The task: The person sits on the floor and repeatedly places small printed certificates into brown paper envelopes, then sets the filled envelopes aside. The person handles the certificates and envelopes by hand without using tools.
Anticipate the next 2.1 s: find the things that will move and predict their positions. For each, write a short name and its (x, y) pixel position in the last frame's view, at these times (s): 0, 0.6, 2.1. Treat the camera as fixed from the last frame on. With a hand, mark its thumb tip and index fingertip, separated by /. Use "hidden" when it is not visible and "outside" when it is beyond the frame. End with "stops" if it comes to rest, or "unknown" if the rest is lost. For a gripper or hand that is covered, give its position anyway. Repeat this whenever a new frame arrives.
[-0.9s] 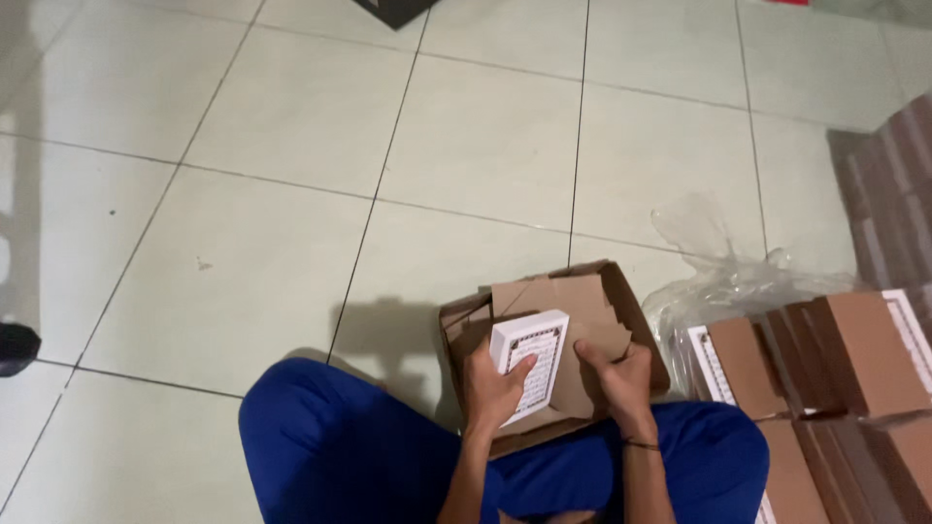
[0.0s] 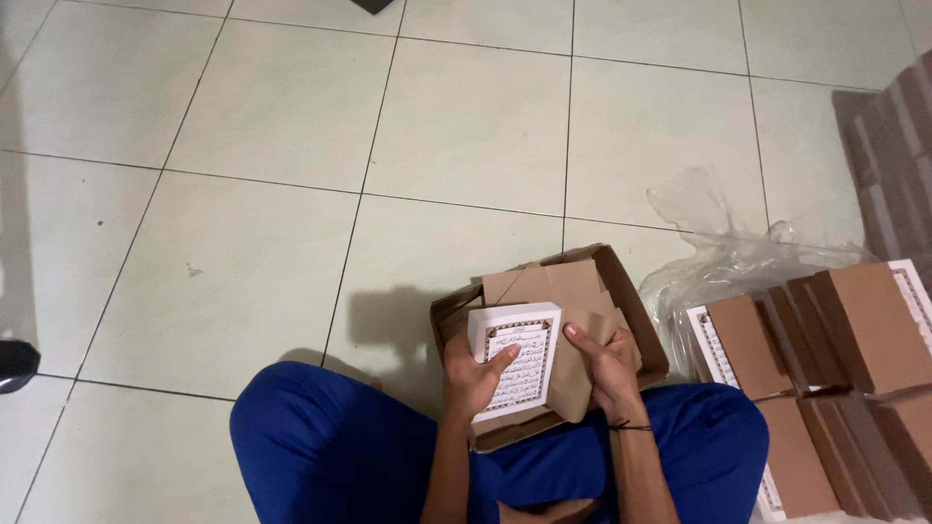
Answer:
stack of white printed certificates: (515, 361) (503, 350) (490, 339)
brown paper envelope: (577, 364) (568, 333) (555, 291)
left hand: (515, 347)/(500, 326) (502, 337)/(479, 319) (480, 325)/(467, 324)
right hand: (561, 322)/(570, 324) (550, 354)/(561, 351) (522, 363)/(536, 345)

